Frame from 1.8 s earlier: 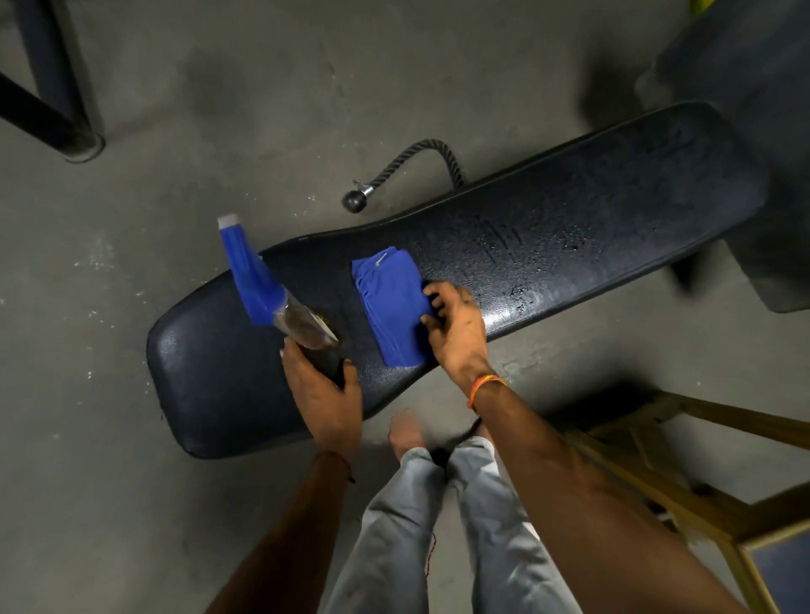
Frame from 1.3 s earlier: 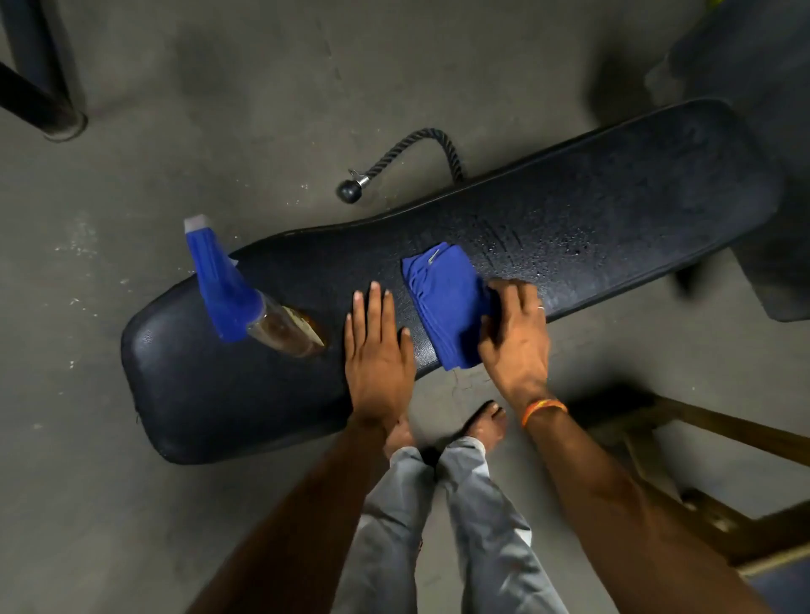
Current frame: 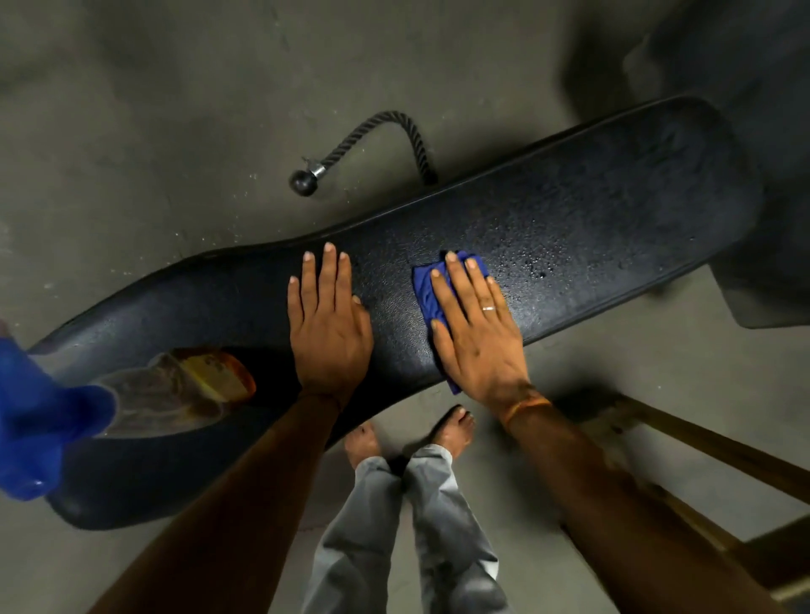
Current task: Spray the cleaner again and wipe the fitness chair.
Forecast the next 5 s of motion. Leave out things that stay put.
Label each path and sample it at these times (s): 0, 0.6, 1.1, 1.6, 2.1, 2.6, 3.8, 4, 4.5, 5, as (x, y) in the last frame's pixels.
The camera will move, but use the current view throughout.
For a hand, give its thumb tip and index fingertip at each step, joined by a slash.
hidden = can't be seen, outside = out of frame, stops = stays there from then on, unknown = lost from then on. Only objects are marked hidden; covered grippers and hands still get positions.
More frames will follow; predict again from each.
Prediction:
folded blue cloth: (456, 317) (512, 256) (529, 233) (542, 228) (577, 232) (609, 224) (680, 140) (693, 181) (717, 161) (713, 134)
left hand: (352, 300)/(335, 258) (443, 258)/(426, 211) (445, 255)/(427, 210) (445, 254)/(428, 211) (444, 258)/(428, 217) (540, 207)/(522, 162) (536, 211)/(521, 168) (570, 201)/(552, 156) (619, 192)/(601, 144) (616, 193)/(601, 144)
right hand: (438, 318)/(442, 269) (498, 247)/(499, 203) (512, 223)/(514, 180) (526, 220)/(528, 177) (565, 228)/(565, 182) (595, 220)/(604, 178) (666, 130)/(674, 92) (677, 178)/(690, 137) (705, 156)/(715, 117) (712, 119)/(717, 88)

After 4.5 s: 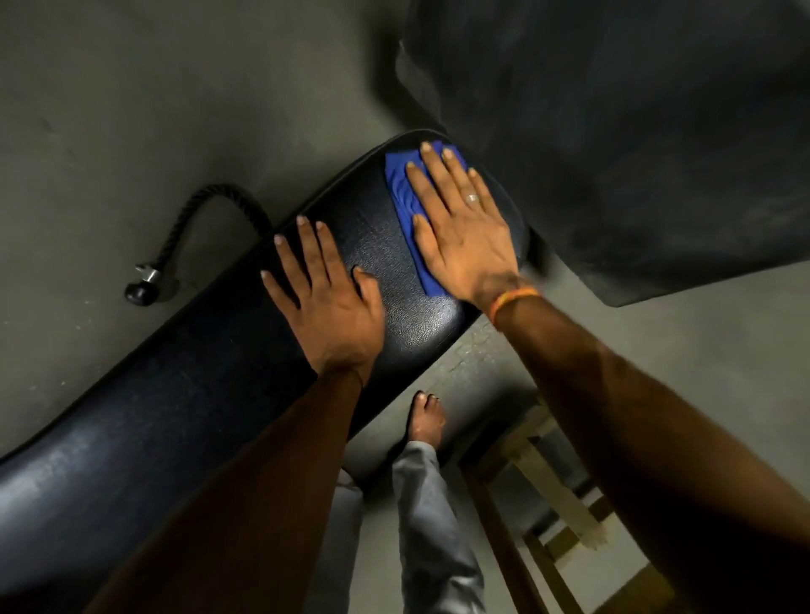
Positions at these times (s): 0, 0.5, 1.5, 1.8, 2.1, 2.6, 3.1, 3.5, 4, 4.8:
folded blue cloth: (430, 216) (427, 179) (396, 261) (399, 262) (378, 275) (377, 273) (383, 228) (374, 299) (352, 324) (288, 324)
left hand: (353, 274)/(312, 230) (354, 274)/(312, 230) (347, 271)/(318, 233) (330, 277)/(317, 237) (258, 272)/(248, 240) (380, 256)/(335, 221) (394, 211)/(362, 167) (399, 286)/(367, 238) (376, 308)/(345, 261) (310, 307)/(270, 265)
right hand: (418, 213)/(420, 162) (418, 164)/(421, 121) (418, 267)/(433, 226) (414, 261)/(416, 236) (356, 255)/(351, 230) (432, 208)/(426, 161) (439, 203)/(434, 154) (436, 204)/(432, 153) (389, 261)/(388, 205) (348, 289)/(342, 233)

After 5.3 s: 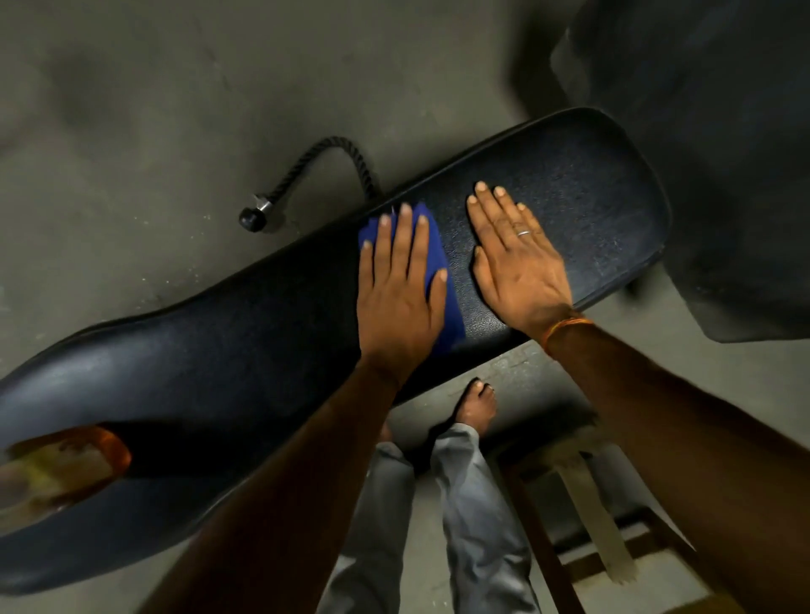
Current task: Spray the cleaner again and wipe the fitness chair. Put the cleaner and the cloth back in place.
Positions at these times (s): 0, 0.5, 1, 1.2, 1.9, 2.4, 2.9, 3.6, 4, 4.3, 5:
clear spray bottle with blue trigger head: (35, 480) (35, 480) (35, 480) (35, 480) (35, 480) (35, 480) (35, 480) (74, 419) (256, 456) outside outside
folded blue cloth: (411, 279) (375, 318) (339, 343) (322, 273) (277, 386) (248, 384) (249, 390) (258, 431) (451, 591) outside outside
left hand: (438, 269)/(412, 220) (407, 318)/(384, 268) (374, 345)/(354, 293) (335, 253)/(302, 216) (310, 386)/(287, 337) (271, 379)/(242, 335) (167, 507)/(131, 479) (30, 494)/(22, 472) (254, 610)/(236, 569) outside outside
right hand: (481, 246)/(482, 193) (434, 279)/(425, 230) (425, 282)/(413, 232) (426, 283)/(414, 234) (393, 290)/(405, 238) (370, 310)/(389, 257) (248, 414)/(286, 362) (272, 450)/(269, 414) (455, 607)/(475, 582) outside outside

